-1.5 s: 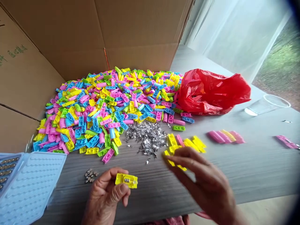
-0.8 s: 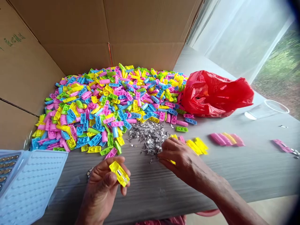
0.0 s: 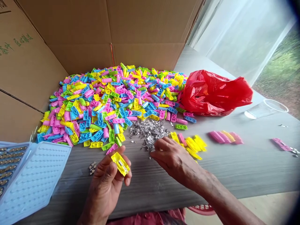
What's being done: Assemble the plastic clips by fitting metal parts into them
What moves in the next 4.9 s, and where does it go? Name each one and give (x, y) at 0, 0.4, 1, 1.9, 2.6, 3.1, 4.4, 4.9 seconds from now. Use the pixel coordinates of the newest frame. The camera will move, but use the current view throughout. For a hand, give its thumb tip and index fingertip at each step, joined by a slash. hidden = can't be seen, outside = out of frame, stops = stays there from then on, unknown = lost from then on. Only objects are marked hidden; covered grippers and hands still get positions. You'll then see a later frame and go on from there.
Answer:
yellow plastic shell with button batteries: (120, 164) (119, 163) (121, 161) (118, 157) (83, 160) (91, 157) (134, 156) (139, 156)
small metal part: hidden hidden hidden (142, 147) (119, 168) (120, 160) (146, 159) (152, 157)
left hand: (116, 162)/(123, 150) (115, 160)/(122, 150) (118, 157)/(124, 148) (116, 153)/(123, 145) (77, 157)/(89, 146) (85, 153)/(95, 144) (132, 153)/(133, 145) (136, 157)/(138, 146)
right hand: (153, 154)/(159, 165) (150, 157)/(158, 165) (154, 148)/(154, 153) (146, 150)/(144, 153) (127, 165)/(130, 174) (124, 162)/(126, 169) (149, 164)/(146, 161) (155, 160)/(155, 160)

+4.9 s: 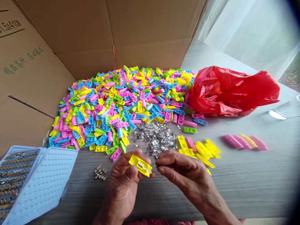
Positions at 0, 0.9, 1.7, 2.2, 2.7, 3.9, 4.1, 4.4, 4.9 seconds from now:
yellow plastic shell with button batteries: (141, 166) (145, 170) (145, 172) (146, 171) (143, 169) (145, 169) (145, 169) (145, 170) (146, 171)
small metal part: (156, 165) (151, 169) (149, 171) hidden hidden hidden hidden hidden hidden
left hand: (137, 167)/(140, 154) (150, 180)/(148, 162) (155, 180)/(151, 163) (152, 181)/(149, 165) (144, 172)/(143, 159) (147, 170)/(145, 165) (148, 171)/(146, 165) (149, 174)/(147, 167) (150, 174)/(148, 168)
right hand: (158, 168)/(158, 168) (157, 173)/(150, 177) (158, 177)/(149, 178) (159, 177)/(148, 179) (183, 169)/(176, 161) (151, 177)/(148, 168) (151, 178)/(148, 169) (153, 178)/(149, 172) (152, 179)/(149, 171)

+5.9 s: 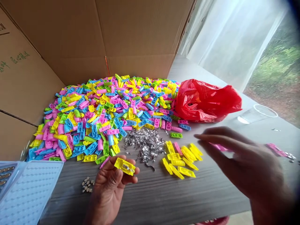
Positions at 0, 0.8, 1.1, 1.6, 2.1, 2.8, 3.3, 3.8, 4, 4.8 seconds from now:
yellow plastic shell with button batteries: (125, 166) (140, 150) (141, 153) (139, 153) (133, 153) (128, 157) (127, 155) (128, 156) (128, 156) (134, 165)
yellow plastic cover: (176, 171) (176, 171) (176, 171) (176, 170) (167, 180) (157, 193) (170, 180) (162, 179) (154, 190) (170, 166)
left hand: (124, 169)/(124, 160) (142, 152)/(141, 143) (142, 155)/(140, 146) (140, 156)/(137, 148) (134, 155)/(133, 146) (127, 159)/(128, 151) (125, 159)/(125, 149) (128, 157)/(128, 149) (127, 157)/(126, 147) (135, 170)/(133, 158)
right hand: (204, 142)/(196, 140) (191, 146)/(180, 148) (204, 166)/(196, 165) (182, 173)/(181, 174) (173, 184)/(172, 191) (168, 186)/(163, 190) (173, 187)/(165, 181) (166, 184)/(158, 174) (161, 196)/(149, 193) (172, 175)/(166, 166)

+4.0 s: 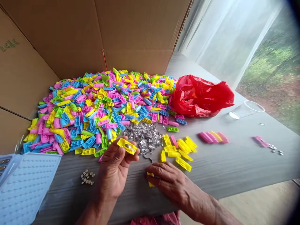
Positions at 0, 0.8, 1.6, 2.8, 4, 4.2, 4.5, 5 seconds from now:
yellow plastic shell with button batteries: (127, 146) (132, 154) (132, 159) (140, 158) (157, 165) (156, 164) (153, 163) (151, 163)
yellow plastic cover: (151, 179) (167, 155) (134, 157) (141, 157) (157, 163) (156, 163) (153, 162) (151, 162)
left hand: (126, 147)/(125, 138) (134, 159)/(132, 148) (140, 164)/(135, 155) (138, 163)/(135, 155) (151, 166)/(151, 161) (149, 165)/(152, 159) (150, 165)/(150, 161) (151, 165)/(149, 162)
right hand: (158, 184)/(146, 182) (168, 163)/(163, 154) (145, 163)/(131, 152) (142, 165)/(134, 151) (159, 169)/(157, 166) (157, 167)/(156, 165) (155, 168)/(154, 163) (151, 168)/(150, 169)

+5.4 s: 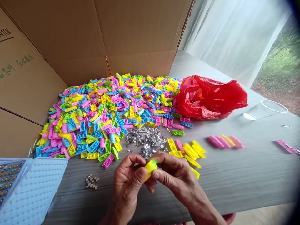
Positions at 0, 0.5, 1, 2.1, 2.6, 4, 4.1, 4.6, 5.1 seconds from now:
yellow plastic shell with button batteries: (150, 169) (150, 170) (155, 176) (214, 143) stops
yellow plastic cover: (150, 167) (150, 169) (155, 175) (214, 143) stops
empty yellow plastic shell: hidden hidden hidden (186, 172) (186, 169) (179, 168) stops
left hand: (146, 167)/(147, 166) (151, 172)/(149, 170) (157, 175)/(148, 158) (118, 175)/(119, 177) (124, 182)/(125, 184) (136, 177)/(138, 179) (134, 177)/(136, 177) (133, 174)/(135, 175) (134, 172)/(136, 173)
right hand: (152, 174)/(149, 171) (154, 178)/(153, 173) (166, 183)/(156, 171) (179, 160)/(176, 160) (170, 165)/(173, 169) (185, 173)/(182, 176) (192, 169)/(191, 173) (182, 152)/(179, 154) (189, 147)/(182, 146)

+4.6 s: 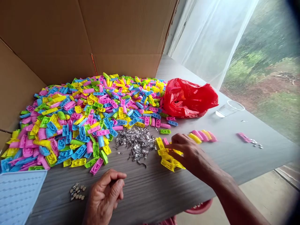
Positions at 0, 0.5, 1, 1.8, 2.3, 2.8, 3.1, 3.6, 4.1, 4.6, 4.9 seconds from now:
empty yellow plastic shell: (107, 149) (107, 149) (107, 149) (107, 149) (107, 149) (107, 149) (107, 149) (111, 151) (104, 177) (106, 176) (103, 175)
left hand: (124, 178)/(125, 179) (124, 175)/(126, 176) (120, 177)/(123, 178) (120, 179)/(123, 179) (125, 184)/(131, 199) outside/(133, 208) outside/(132, 208) (109, 196)/(115, 198) (98, 183)/(102, 167) (103, 177)/(106, 167) (100, 177)/(102, 167)
right hand: (169, 150)/(167, 152) (175, 145)/(169, 144) (178, 129)/(171, 128) (165, 135)/(163, 142) (138, 142)/(139, 149) (109, 161)/(114, 165) (110, 154)/(115, 156) (114, 156)/(116, 156) (109, 187)/(108, 183) (160, 149)/(154, 149) (149, 149)/(149, 156)

